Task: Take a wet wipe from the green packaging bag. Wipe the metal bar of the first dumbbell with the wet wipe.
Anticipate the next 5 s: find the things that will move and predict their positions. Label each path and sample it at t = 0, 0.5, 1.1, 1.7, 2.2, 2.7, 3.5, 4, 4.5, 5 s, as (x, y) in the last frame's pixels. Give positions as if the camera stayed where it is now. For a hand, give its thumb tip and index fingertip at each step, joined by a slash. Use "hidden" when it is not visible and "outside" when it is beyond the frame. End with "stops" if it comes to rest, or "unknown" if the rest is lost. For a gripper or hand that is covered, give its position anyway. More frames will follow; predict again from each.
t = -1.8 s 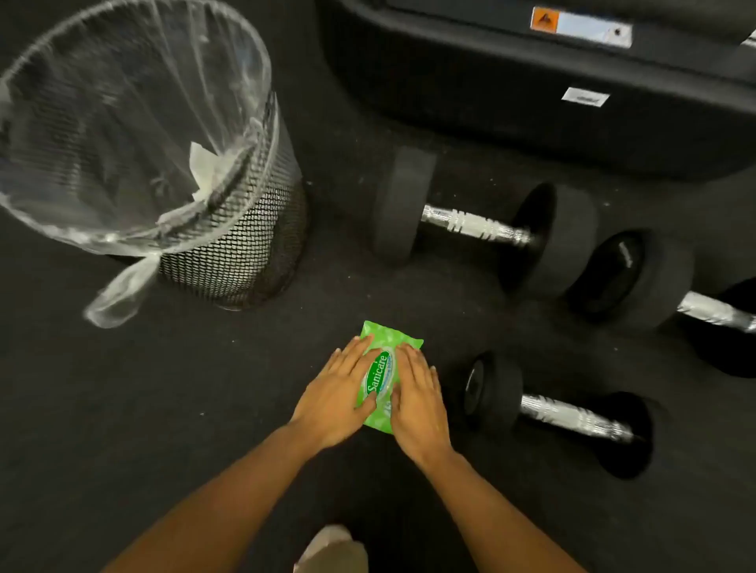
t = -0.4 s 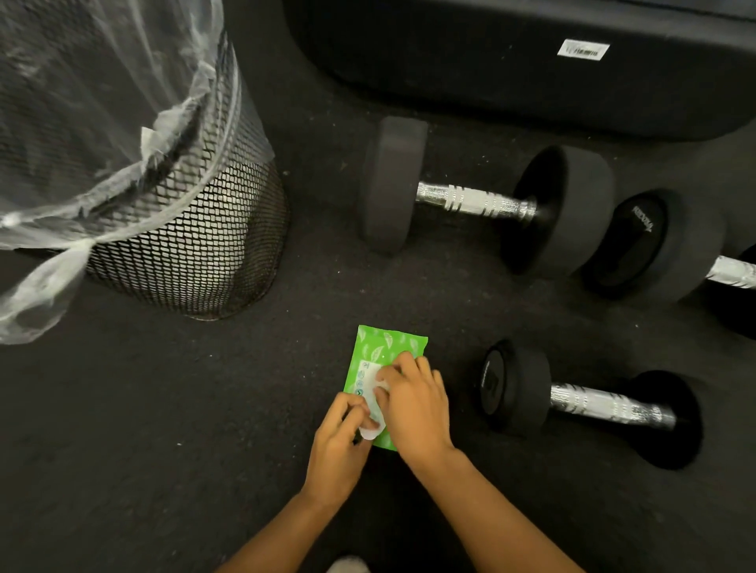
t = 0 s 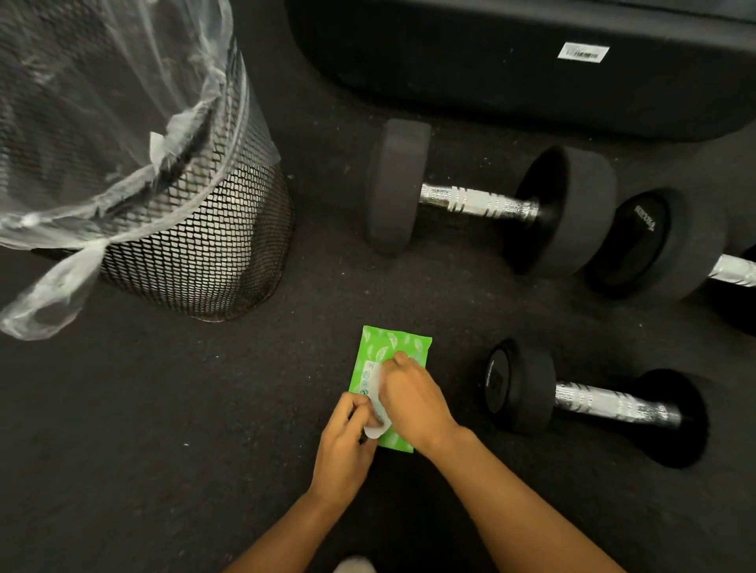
white wet wipe: hidden (383, 379) (398, 340) (453, 248) (458, 153) (445, 191) (426, 188) (438, 190) (433, 196) (425, 193)
left hand: (375, 429)/(382, 419) (375, 432)/(375, 423) (377, 427)/(379, 420) (408, 320)/(402, 300) (439, 194)/(434, 120) (427, 215)/(429, 141) (432, 207)/(433, 142) stops
right hand: (387, 376)/(384, 370) (393, 379)/(388, 384) (400, 334)/(408, 333) (448, 242)/(442, 233) (469, 154)/(456, 146) (453, 181)/(443, 184) (431, 179)/(429, 195) (441, 178)/(430, 186) (435, 188)/(423, 180) (433, 202)/(423, 184)

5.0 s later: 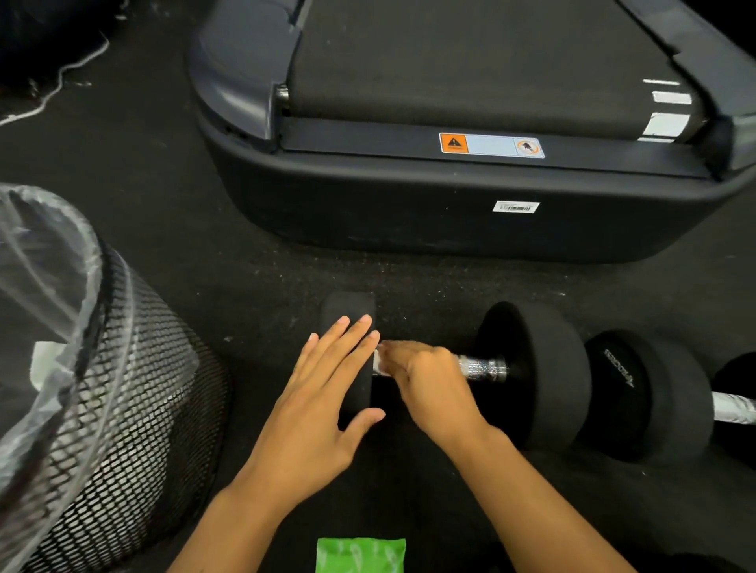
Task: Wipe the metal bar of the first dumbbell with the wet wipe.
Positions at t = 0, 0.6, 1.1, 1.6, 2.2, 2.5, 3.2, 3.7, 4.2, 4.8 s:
white wet wipe: (380, 362) (379, 364) (389, 366) (381, 374) (385, 377) (379, 359) (397, 354) (382, 350) (387, 348) (391, 351)
right hand: (390, 371)/(376, 351) (385, 377)/(380, 354) (406, 374)/(392, 348) (392, 382)/(384, 355) (397, 386)/(385, 359) (390, 369)/(380, 346) (400, 349)/(392, 353) (387, 345)/(385, 360) (388, 342)/(384, 349) (392, 344)/(395, 358)

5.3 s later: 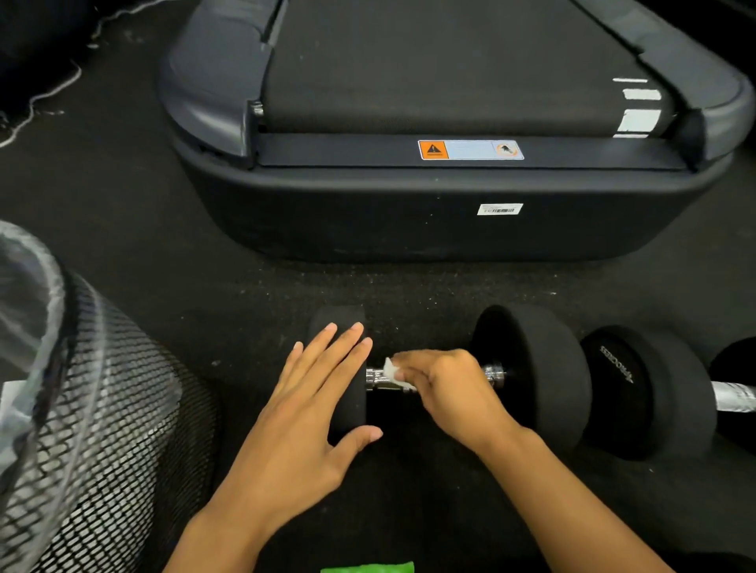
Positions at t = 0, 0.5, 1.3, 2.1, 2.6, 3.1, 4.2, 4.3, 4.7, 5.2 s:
white wet wipe: (396, 373) (392, 389) (382, 373) (379, 360) (383, 375) (380, 386) (388, 380) (378, 378) (418, 382) (417, 364)
left hand: (382, 430)/(373, 334) (382, 432)/(372, 334) (380, 429)/(373, 331) (382, 426)/(374, 331) (383, 428)/(375, 332) (384, 431)/(373, 334) (381, 432)/(373, 333) (380, 431)/(373, 333) (416, 396)/(423, 364) (417, 427)/(429, 383)
right hand: (401, 371)/(390, 356) (402, 390)/(388, 372) (393, 378)/(382, 367) (379, 349)/(373, 355) (392, 379)/(380, 358) (393, 397)/(379, 372) (401, 385)/(387, 360) (393, 390)/(380, 365) (418, 395)/(402, 373) (497, 372)/(497, 322)

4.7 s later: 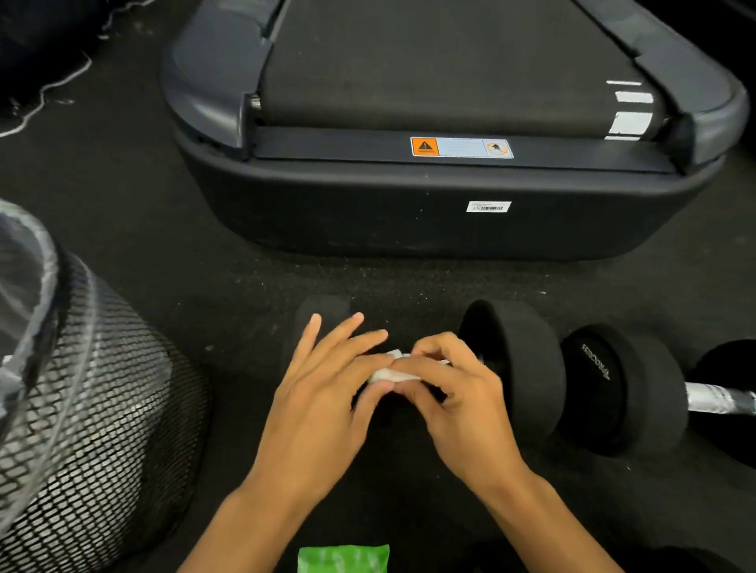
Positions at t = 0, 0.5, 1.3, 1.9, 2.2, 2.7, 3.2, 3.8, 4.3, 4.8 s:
white wet wipe: (395, 369) (401, 354) (412, 366) (417, 366) (416, 362) (417, 369) (417, 374) (418, 368) (440, 364) (440, 361)
left hand: (390, 381)/(400, 352) (399, 415)/(411, 373) (402, 390)/(415, 358) (401, 390)/(413, 347) (398, 402)/(404, 356) (397, 411)/(411, 357) (401, 394)/(418, 360) (401, 391)/(418, 356) (431, 364)/(448, 342) (437, 346)/(439, 341)
right hand: (396, 382)/(381, 360) (475, 364)/(478, 315) (493, 360)/(509, 313) stops

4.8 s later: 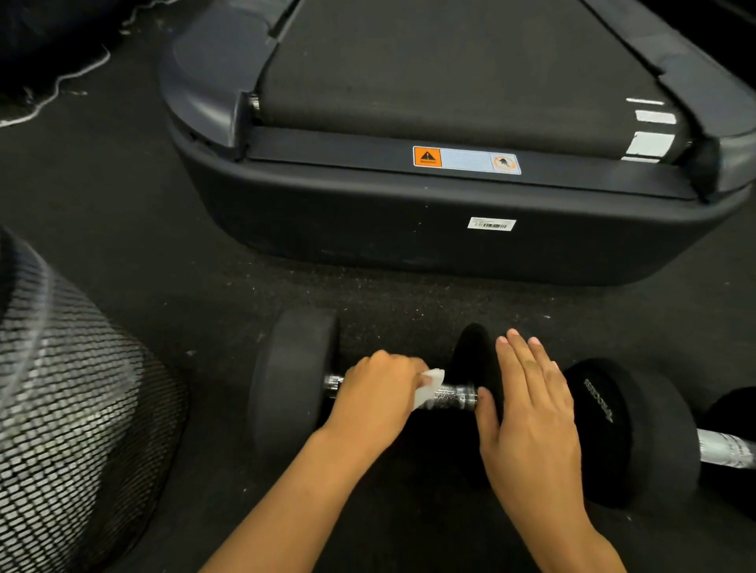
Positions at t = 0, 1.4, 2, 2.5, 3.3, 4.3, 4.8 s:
white wet wipe: (428, 386) (430, 401) (426, 390) (429, 384) (437, 382) (416, 402) (432, 395)
left hand: (425, 370)/(429, 364) (429, 415)/(430, 381) (419, 401)/(435, 375) (420, 391)/(434, 383) (436, 364)/(433, 363) (400, 410)/(416, 391) (417, 401)/(434, 381)

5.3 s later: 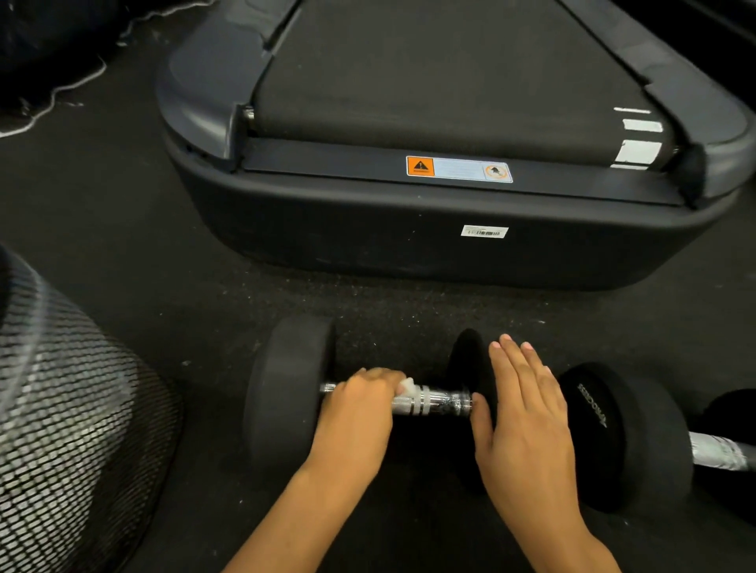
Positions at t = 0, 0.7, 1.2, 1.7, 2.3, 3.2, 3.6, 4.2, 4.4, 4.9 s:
white wet wipe: (405, 389) (404, 385) (418, 389) (411, 384) (413, 391) (401, 384) (400, 388) (400, 391) (394, 393) (391, 412)
left hand: (390, 383)/(412, 371) (396, 378)/(407, 364) (415, 400)/(425, 384) (406, 388)/(416, 367) (406, 404)/(436, 362) (346, 439)/(334, 354) (339, 432)/(321, 341) (331, 431)/(321, 342) stops
right hand: (475, 398)/(495, 348) (476, 401)/(495, 349) (477, 401)/(496, 351) (477, 400)/(495, 349) (475, 398)/(495, 348) (410, 440)/(403, 388) (404, 409)/(394, 375) (410, 429)/(401, 380) (400, 432)/(391, 384) (396, 409)/(387, 380)

